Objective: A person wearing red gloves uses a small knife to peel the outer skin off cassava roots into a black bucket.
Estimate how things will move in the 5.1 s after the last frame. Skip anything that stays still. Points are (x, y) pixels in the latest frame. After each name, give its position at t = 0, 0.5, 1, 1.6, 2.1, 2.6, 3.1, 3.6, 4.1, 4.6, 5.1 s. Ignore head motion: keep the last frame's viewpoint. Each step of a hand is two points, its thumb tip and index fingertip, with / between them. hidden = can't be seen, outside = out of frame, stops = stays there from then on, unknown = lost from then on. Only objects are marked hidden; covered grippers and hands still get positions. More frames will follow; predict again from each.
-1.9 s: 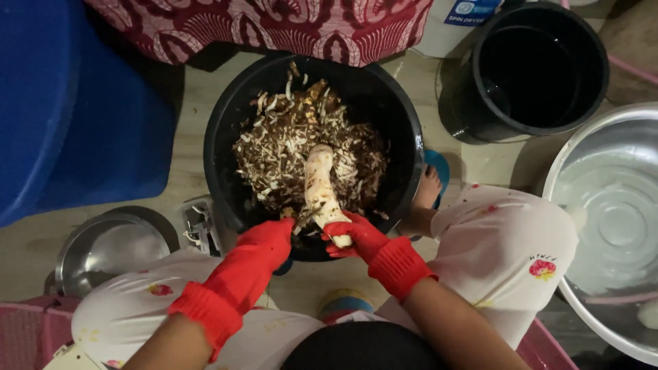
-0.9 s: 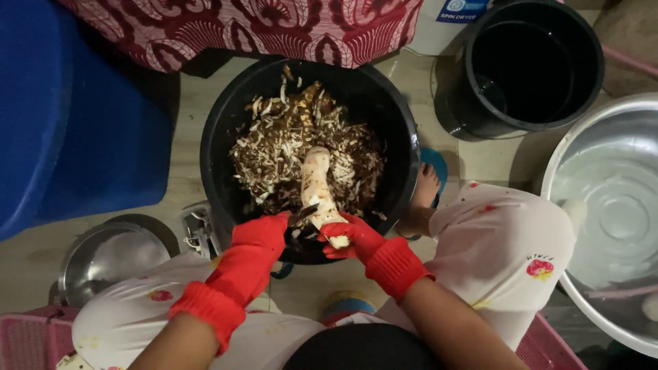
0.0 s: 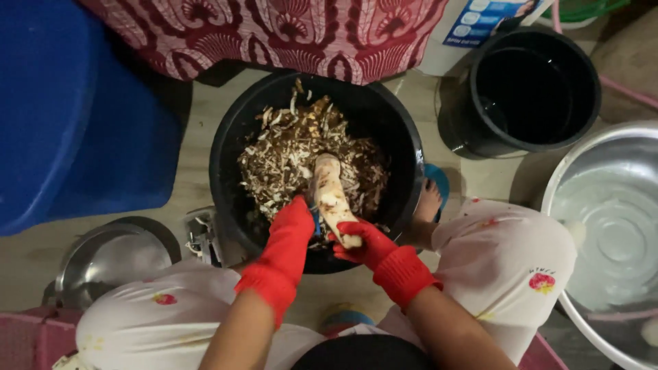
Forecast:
peeled cassava root: (331, 199) (330, 199) (334, 198) (335, 202) (336, 201) (345, 196) (337, 209) (340, 213) (338, 210) (346, 206) (352, 195)
small yellow-handled knife: (307, 195) (301, 200) (308, 192) (317, 212) (319, 204) (327, 200) (314, 207) (318, 207) (319, 208) (321, 209) (327, 198)
left hand: (308, 205)/(300, 197) (306, 198)/(296, 206) (309, 206)/(305, 193) (314, 210)/(308, 196) (336, 192)/(315, 198) (325, 191)/(321, 196) (312, 224)/(315, 202) (311, 219)/(300, 207) (313, 214)/(299, 198) (324, 216)/(319, 203) (333, 203)/(327, 199)
right hand: (335, 225)/(337, 220) (337, 229)/(336, 224) (340, 227)/(338, 222) (330, 239)/(334, 230) (331, 235)/(334, 223) (341, 231)/(344, 222) (335, 251)/(335, 239) (336, 251)/(338, 239) (335, 251)/(336, 238) (343, 236)/(344, 228) (348, 208)/(346, 219)

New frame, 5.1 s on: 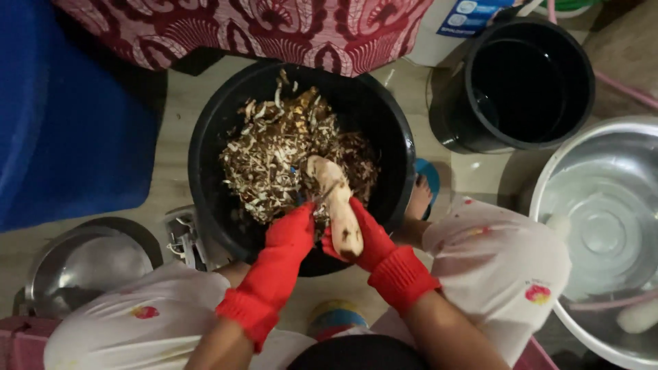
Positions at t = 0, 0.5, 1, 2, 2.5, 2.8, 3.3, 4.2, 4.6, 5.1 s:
peeled cassava root: (339, 206) (338, 199) (327, 202) (319, 197) (316, 185) (321, 166) (318, 196) (314, 196) stops
small yellow-handled knife: (313, 205) (318, 236) (321, 243) (296, 210) (297, 203) (299, 199) (304, 211) (300, 225) (309, 219) (308, 216)
left hand: (319, 210)/(312, 204) (329, 253)/(322, 218) (321, 254)/(315, 222) (309, 219)/(290, 200) (301, 195)/(293, 171) (306, 208)/(297, 181) (311, 231)/(298, 192) (315, 241)/(305, 185) (324, 232)/(313, 189) (323, 225)/(311, 192)
right hand: (336, 219)/(333, 230) (353, 194)/(339, 214) (337, 192)/(321, 213) (326, 183)/(311, 205) (299, 216)/(299, 180) (311, 210)/(312, 181) (302, 226)/(302, 179) (304, 232)/(300, 187) (298, 235)/(294, 195) (303, 230)/(298, 199)

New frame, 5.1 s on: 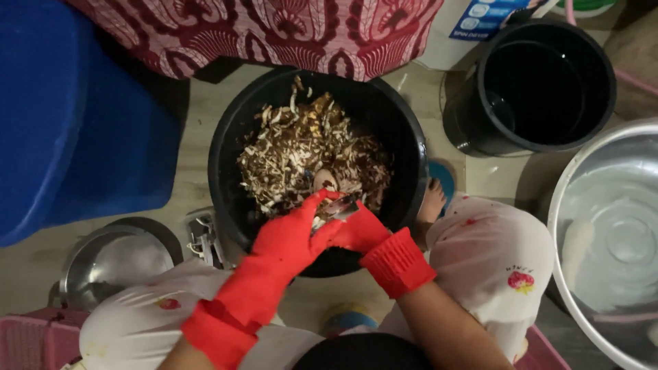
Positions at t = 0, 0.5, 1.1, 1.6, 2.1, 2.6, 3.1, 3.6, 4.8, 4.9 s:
peeled cassava root: (326, 195) (327, 199) (329, 199) (324, 199) (326, 201) (327, 201) (326, 203) (332, 192) (341, 189) (340, 190)
small yellow-handled knife: (323, 214) (315, 235) (317, 228) (309, 241) (313, 236) (312, 216) (308, 215) (332, 237) (345, 214) (344, 210)
left hand: (337, 223)/(326, 192) (332, 248)/(320, 199) (328, 242)/(316, 195) (321, 256)/(307, 209) (321, 246)/(306, 215) (332, 240)/(310, 218) (320, 237)/(304, 236) (342, 246)/(327, 208) (357, 222)/(350, 185) (354, 213)/(350, 185)
right hand: (318, 228)/(314, 199) (320, 223)/(315, 202) (314, 219)/(312, 201) (314, 252)/(321, 203) (310, 257)/(317, 209) (308, 264)/(314, 217) (302, 268)/(309, 221) (322, 248)/(331, 205) (340, 234)/(350, 196) (339, 235)/(349, 197)

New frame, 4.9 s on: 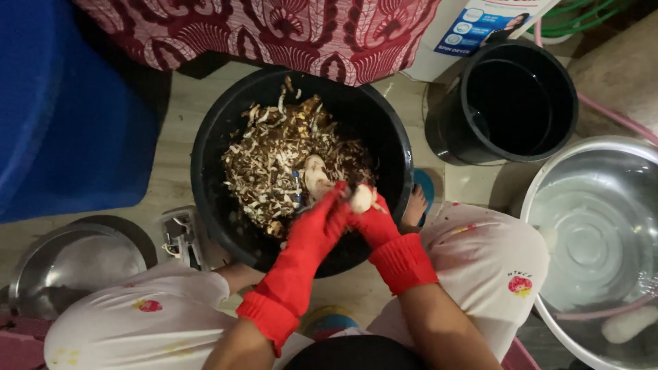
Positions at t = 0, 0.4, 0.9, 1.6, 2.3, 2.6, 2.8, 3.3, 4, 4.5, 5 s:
peeled cassava root: (327, 188) (321, 192) (317, 192) (309, 206) (312, 194) (312, 181) (316, 172) (315, 158) (323, 186) (313, 212) (310, 211)
small yellow-handled knife: (337, 206) (326, 226) (326, 220) (303, 253) (295, 239) (295, 242) (299, 243) (280, 224) (283, 224) (300, 240) (290, 238)
left hand: (348, 209)/(344, 181) (332, 239)/(329, 200) (340, 216)/(328, 203) (311, 258)/(311, 233) (303, 223)/(303, 225) (298, 224)/(300, 226) (309, 228)/(309, 229) (286, 210)/(270, 205) (288, 223)/(277, 212) (301, 246)/(295, 220) (293, 247)/(289, 222)
right hand: (326, 233)/(337, 195) (319, 244)/(330, 208) (316, 246)/(326, 211) (296, 261)/(308, 227) (293, 259)/(304, 227) (330, 220)/(324, 220) (328, 214)/(309, 224) (297, 204)/(301, 210) (314, 221)/(314, 211) (310, 262)/(312, 246) (303, 263)/(308, 247)

